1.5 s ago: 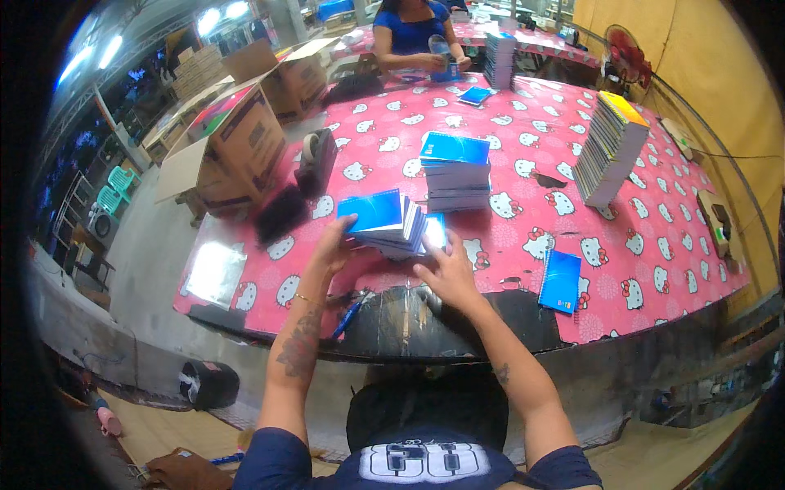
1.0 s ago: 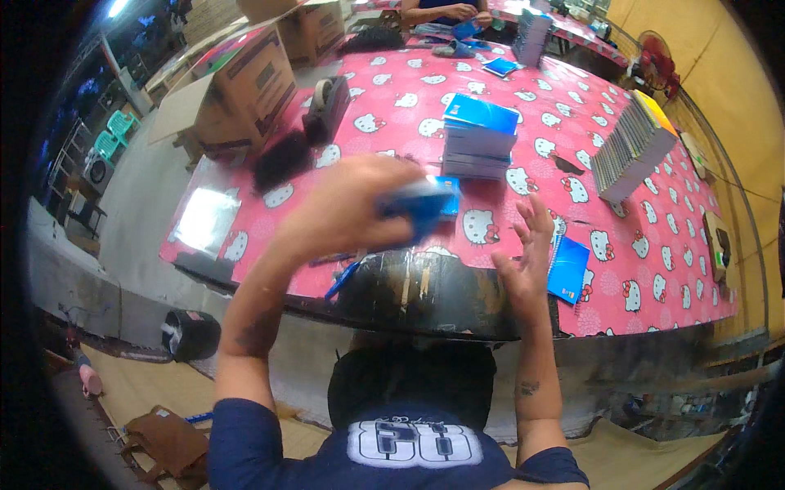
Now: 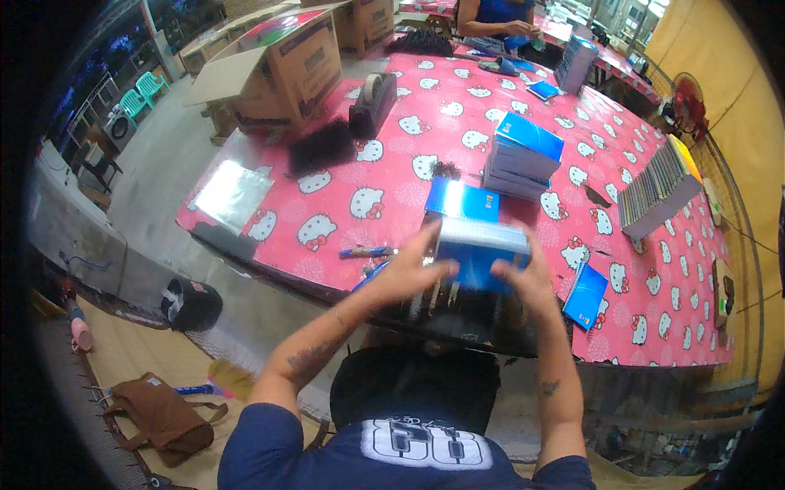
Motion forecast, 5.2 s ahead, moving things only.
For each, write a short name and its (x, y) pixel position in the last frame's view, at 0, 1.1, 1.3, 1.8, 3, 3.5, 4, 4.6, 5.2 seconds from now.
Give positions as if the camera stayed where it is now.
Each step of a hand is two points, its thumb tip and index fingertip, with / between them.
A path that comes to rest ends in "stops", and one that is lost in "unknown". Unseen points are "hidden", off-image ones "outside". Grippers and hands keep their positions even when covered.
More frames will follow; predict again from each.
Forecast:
stack of unbound blue notebooks: (481, 254) (463, 252) stops
blue notebook: hidden (489, 298) (470, 311) (463, 316) (453, 313) (451, 311) (478, 301) (448, 309) (449, 308)
black spiral coil: hidden hidden hidden hidden (404, 293) (399, 289) (334, 277) (393, 297) (396, 290)
left hand: (457, 268)/(454, 224) (463, 298)/(474, 279) (433, 227)/(438, 216) (347, 159)/(343, 155) (416, 303)/(417, 284) (402, 303)/(405, 272) (358, 268)/(356, 253) (391, 306)/(392, 293) (397, 302)/(399, 290)
right hand: (490, 264)/(510, 227) (493, 303)/(512, 274) (488, 317)/(497, 308) (474, 320)/(480, 312) (460, 320)/(456, 307) (458, 316)/(454, 303) (484, 314)/(484, 299) (456, 317)/(453, 303) (457, 317)/(453, 303)

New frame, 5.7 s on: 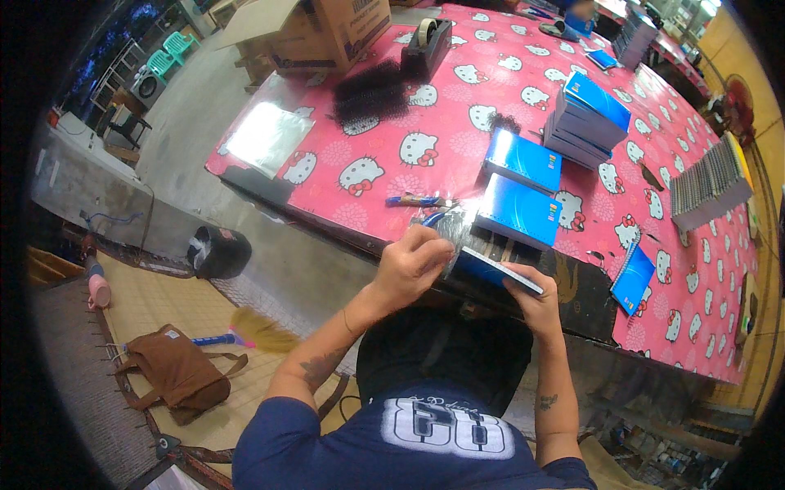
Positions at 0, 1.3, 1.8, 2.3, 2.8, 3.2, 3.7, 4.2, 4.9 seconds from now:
blue notebook: (498, 272) (501, 272) (505, 270) (497, 273) (505, 272) (507, 275) (514, 277) (520, 280) (510, 265)
black spiral coil: (446, 247) (462, 244) (483, 251) (481, 260) (489, 254) (498, 267) (509, 272) (518, 276) (507, 255)
left hand: (448, 255)/(451, 247) (479, 294)/(468, 246) (489, 263)/(484, 219) (477, 266)/(475, 254) (489, 300)/(480, 248) (505, 291)/(502, 233) (517, 299)/(514, 237) (522, 309)/(525, 247) (484, 250)/(495, 214)
right hand: (504, 282)/(502, 267) (501, 282)/(498, 264) (500, 278)/(498, 260) (497, 280)/(494, 263) (499, 279)/(499, 256) (499, 281)/(498, 260) (495, 285)/(496, 259) (500, 283)/(498, 258) (529, 275)/(530, 258)

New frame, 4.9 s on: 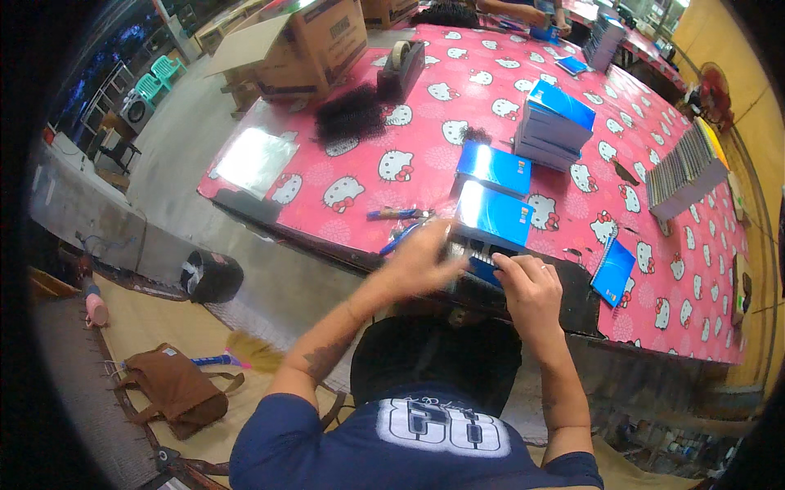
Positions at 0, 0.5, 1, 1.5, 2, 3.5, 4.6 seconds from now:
blue notebook: (481, 265) (478, 262) (477, 264) (615, 271) (612, 264) stops
blue notebook: hidden hidden hidden hidden (505, 276) (482, 268) (483, 268)
blue-handled pliers: (402, 223) (441, 290) (446, 267) (386, 227) stops
black spiral coil: (477, 256) (476, 252) (476, 254) (599, 262) stops
left hand: (457, 254)/(465, 220) (429, 275)/(447, 277) (443, 280)/(453, 258) (463, 238)/(476, 218) (478, 276)/(496, 257) (430, 263)/(433, 246) (446, 258)/(449, 242)
right hand: (501, 274)/(500, 258) (488, 266)/(491, 253) (485, 270)/(489, 257) (631, 262)/(637, 260) (500, 290)/(518, 258) (490, 279)/(489, 266) (490, 279)/(488, 265)

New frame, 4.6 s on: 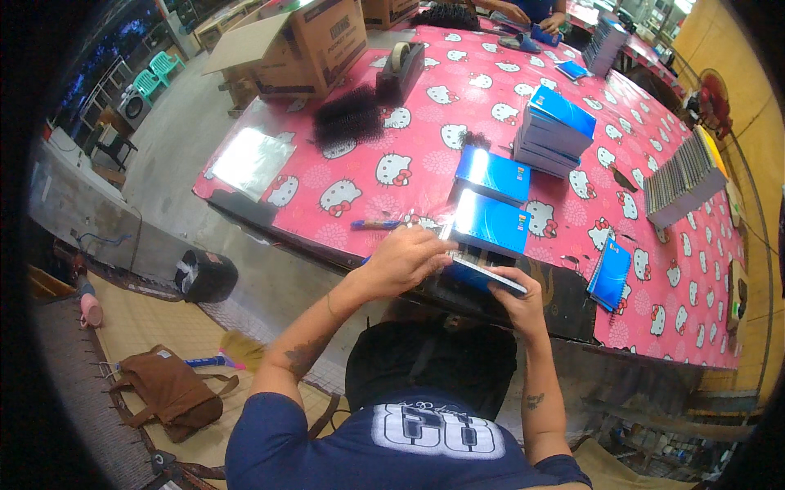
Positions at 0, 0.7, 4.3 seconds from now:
black spiral coil: (450, 254) (451, 267) (474, 254)
left hand: (447, 264)/(451, 248) (461, 291)/(452, 252) unknown

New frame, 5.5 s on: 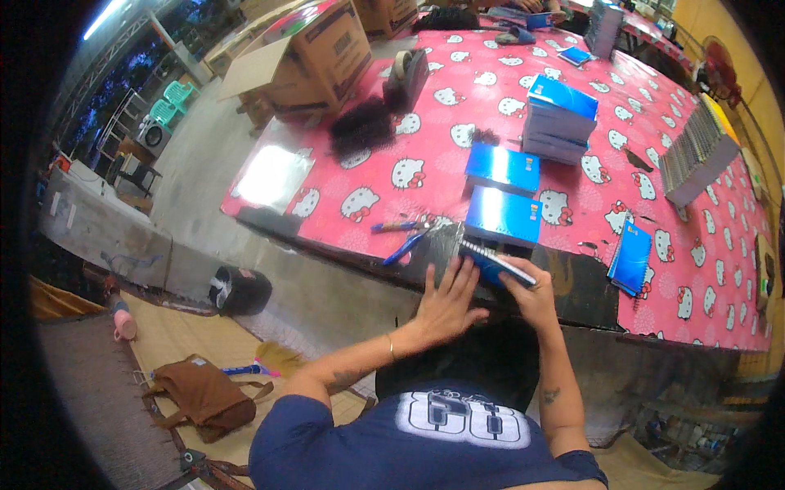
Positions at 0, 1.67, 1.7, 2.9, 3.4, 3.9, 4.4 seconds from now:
blue notebook: (495, 266) (505, 267) (501, 271) (496, 252) (497, 245) (657, 239) (625, 254)
blue-handled pliers: (405, 235) (405, 235) (405, 235) (468, 275) (465, 254) (392, 229) (392, 229)
black spiral coil: (478, 250) (509, 268) (507, 268) (496, 244) (496, 239) (638, 239) (610, 248)
left hand: (485, 307)/(474, 262) (512, 320)/(497, 268) (507, 319)/(497, 270) (453, 262)/(474, 268) (460, 270)/(467, 246) (479, 231)/(485, 209) (499, 245)/(510, 230)
right hand: (501, 277)/(498, 260) (492, 295)/(503, 262) (487, 305)/(502, 267) (513, 261)/(514, 246) (514, 260)/(514, 247) (672, 237)/(675, 225) (562, 278)/(573, 239)

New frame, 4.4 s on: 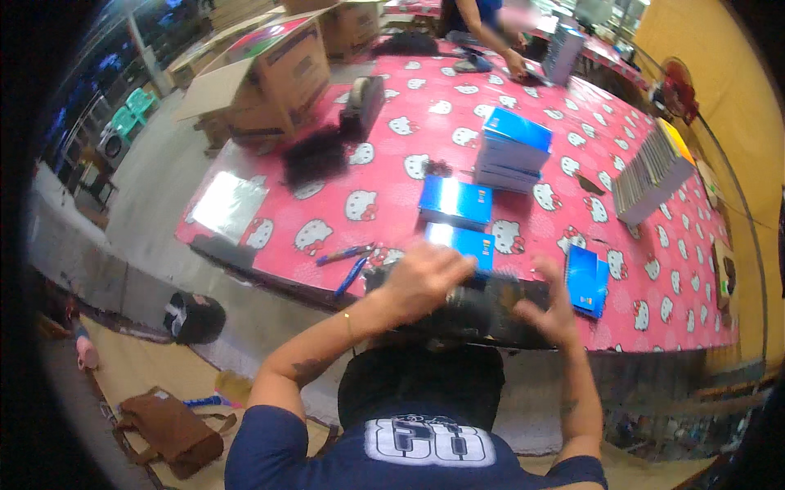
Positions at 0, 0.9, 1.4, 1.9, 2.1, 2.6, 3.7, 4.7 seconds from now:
blue notebook: (481, 285) (469, 305) (459, 300) (461, 301) (461, 302) (461, 304) (462, 305) (456, 298)
black spiral coil: hidden hidden (382, 245) (413, 282) (413, 285) (424, 287) (438, 291) (441, 285)
bunch of black spiral coils: (318, 165) (340, 175) (336, 183) stops
left hand: (458, 278)/(470, 264) (354, 182)/(348, 170) (386, 245)/(391, 232) (413, 294)/(414, 279) (415, 296)/(412, 285) (421, 294)/(425, 282) (432, 299)/(437, 283) (453, 339)/(448, 295)
right hand: (520, 306)/(531, 269) (476, 312)/(489, 305) (469, 309)/(465, 292) (467, 312)/(463, 295) (467, 311)/(463, 294) (468, 312)/(461, 298) (465, 312)/(460, 294) (461, 311)/(459, 291)

